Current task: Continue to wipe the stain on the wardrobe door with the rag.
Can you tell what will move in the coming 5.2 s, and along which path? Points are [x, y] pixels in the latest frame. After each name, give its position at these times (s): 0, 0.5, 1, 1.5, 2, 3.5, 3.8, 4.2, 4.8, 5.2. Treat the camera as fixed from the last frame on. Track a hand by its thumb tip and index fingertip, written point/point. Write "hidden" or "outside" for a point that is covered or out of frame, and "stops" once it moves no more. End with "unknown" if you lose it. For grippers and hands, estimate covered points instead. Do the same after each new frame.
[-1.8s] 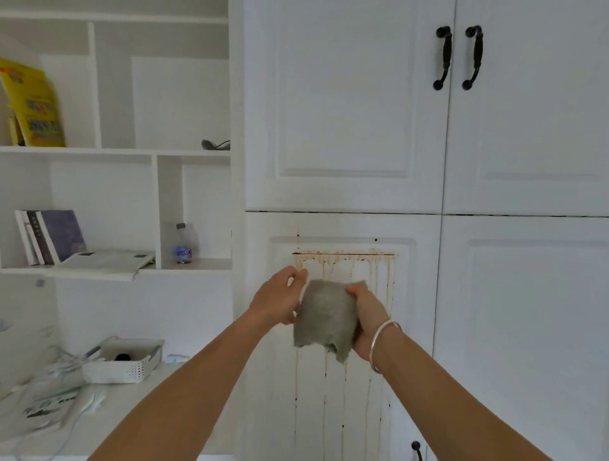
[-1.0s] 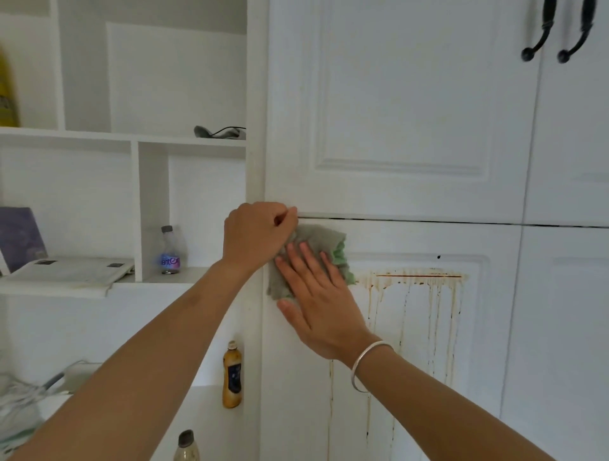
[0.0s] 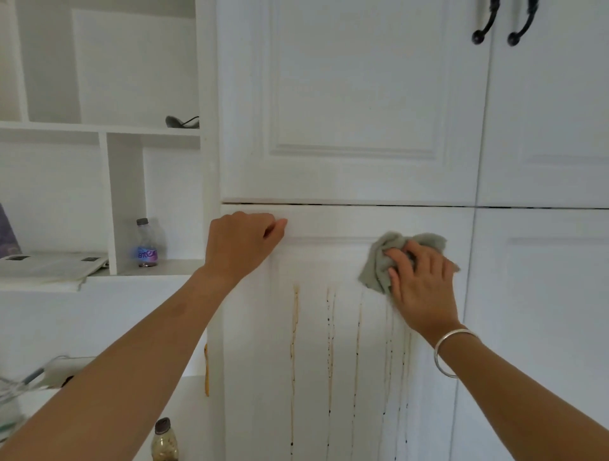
gray-green cleaning rag: [403, 261] [339, 239] [407, 264] [319, 281] [376, 303] [317, 318] [312, 391] [371, 302] [397, 384] [410, 281]
left hand: [279, 221]/[254, 242] [283, 213]/[257, 240] [269, 238]/[242, 264] [274, 249]/[247, 269] [265, 247]/[246, 272] [282, 262]/[269, 291] [297, 294]/[268, 320] [300, 303]/[271, 327] stops
right hand: [393, 266]/[395, 251] [322, 258]/[322, 222] [394, 281]/[394, 248] [298, 301]/[301, 267] [359, 325]/[359, 289] [299, 339]/[294, 304] [298, 414]/[285, 382] [348, 318]/[355, 282] [372, 398]/[392, 362] [386, 295]/[408, 264]

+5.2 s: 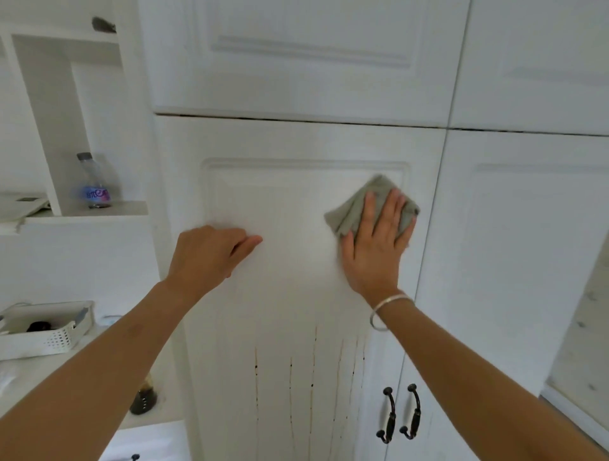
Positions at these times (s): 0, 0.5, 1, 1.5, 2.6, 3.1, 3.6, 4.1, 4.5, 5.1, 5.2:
gray-green cleaning rag: [373, 209] [282, 197] [377, 201] [374, 269] [313, 279] [274, 362] [289, 350] [314, 333] [355, 332] [327, 415] [304, 418]
left hand: [257, 234]/[228, 257] [256, 238]/[235, 256] [255, 236]/[228, 257] [256, 233]/[228, 258] [253, 283]/[232, 305] [248, 286]/[225, 306] [251, 305]/[229, 327] [251, 325]/[230, 348] [247, 364]/[227, 386] [234, 396]/[221, 422] [228, 399]/[216, 423]
right hand: [348, 224]/[372, 192] [261, 220]/[266, 180] [353, 216]/[377, 182] [352, 286]/[371, 253] [292, 297]/[298, 264] [256, 378]/[254, 351] [272, 367]/[265, 340] [294, 350]/[296, 320] [335, 345]/[350, 315] [308, 425]/[311, 401] [296, 431]/[284, 416]

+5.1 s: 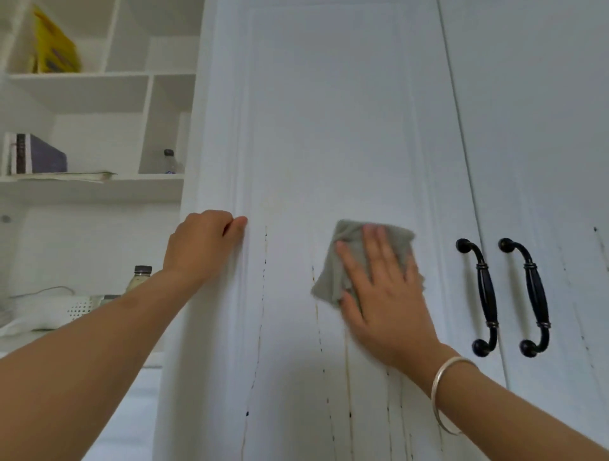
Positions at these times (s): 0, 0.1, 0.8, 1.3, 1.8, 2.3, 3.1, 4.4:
gray-green cleaning rag: [367, 264] [331, 267] [284, 338] [407, 353] [343, 340] [323, 350] outside outside
left hand: [238, 212]/[215, 239] [231, 217]/[210, 245] [221, 302]/[205, 331] [218, 331]/[197, 364] [221, 358]/[199, 385] [217, 389]/[192, 416] outside outside
right hand: [339, 286]/[340, 240] [321, 297]/[301, 256] [271, 371]/[257, 325] [377, 374]/[406, 331] [315, 367]/[330, 316] [296, 378]/[296, 326] outside outside

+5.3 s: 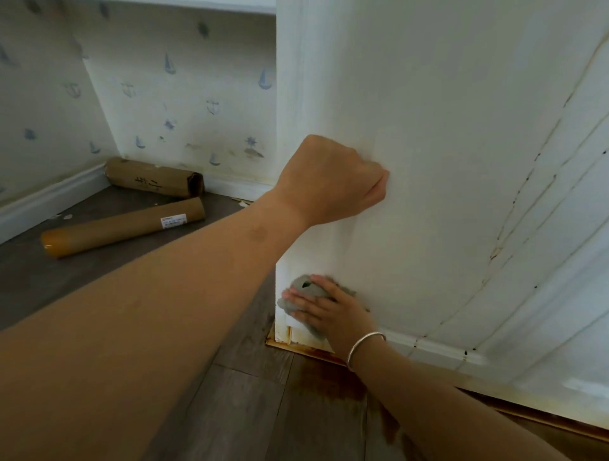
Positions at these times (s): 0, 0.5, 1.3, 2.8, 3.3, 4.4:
gray-green cleaning rag: [312, 301] [320, 297] hidden outside outside [528, 253]
left hand: [366, 164]/[344, 182] [355, 179]/[348, 188] outside outside [514, 12]/[474, 47] [487, 134]/[429, 150]
right hand: [315, 323]/[283, 302] [328, 318]/[291, 295] unknown

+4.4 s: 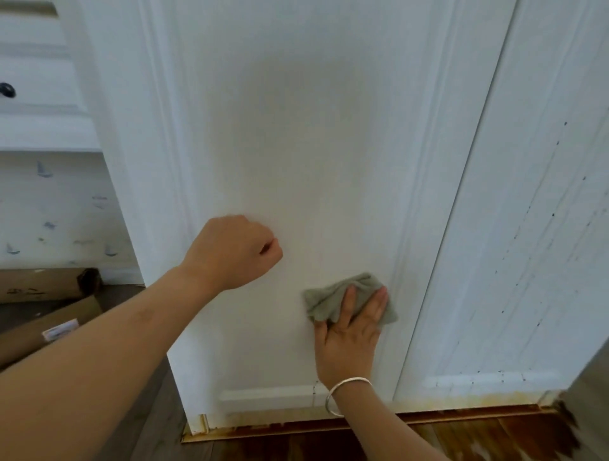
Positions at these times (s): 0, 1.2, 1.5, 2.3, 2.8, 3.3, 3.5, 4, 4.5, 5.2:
gray-green cleaning rag: [348, 299] [348, 360] [346, 381] [325, 391] [295, 399] [322, 382] [304, 374] [328, 350] [332, 350] [509, 207]
left hand: [278, 237]/[246, 253] [275, 311]/[257, 323] [273, 311]/[255, 324] [271, 316]/[252, 328] [270, 319]/[251, 326] [268, 322]/[250, 326] [268, 321]/[251, 325] [266, 322]/[251, 325] [274, 317]/[253, 322] [431, 161]/[401, 175]
right hand: [319, 310]/[360, 280] [319, 355]/[367, 354] [314, 381]/[364, 376] [296, 397]/[336, 384] [268, 386]/[285, 399] [290, 376]/[343, 385] [273, 370]/[326, 374] [308, 353]/[345, 336] [324, 340]/[359, 350] [501, 216]/[547, 183]

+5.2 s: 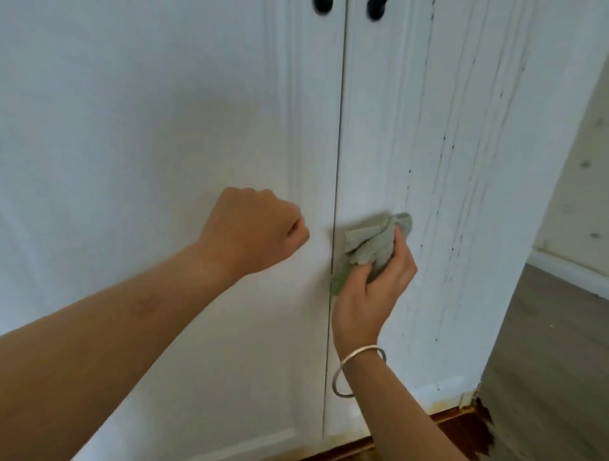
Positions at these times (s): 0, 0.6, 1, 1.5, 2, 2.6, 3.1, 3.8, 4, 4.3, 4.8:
gray-green cleaning rag: [371, 249] outside outside outside outside outside [495, 77] [419, 168] [495, 137] [498, 138] [351, 66]
left hand: [293, 216]/[264, 233] [390, 7]/[374, 10] outside outside outside outside [396, 9]/outside [389, 122]/[379, 132] [388, 144]/[384, 147] [360, 169]/[364, 170] [336, 186]/[339, 189]
right hand: [367, 258]/[396, 227] outside outside outside outside outside [453, 99]/[484, 48] [394, 194]/[390, 152] [458, 160]/[483, 111] [464, 143]/[506, 105] [333, 99]/[310, 39]

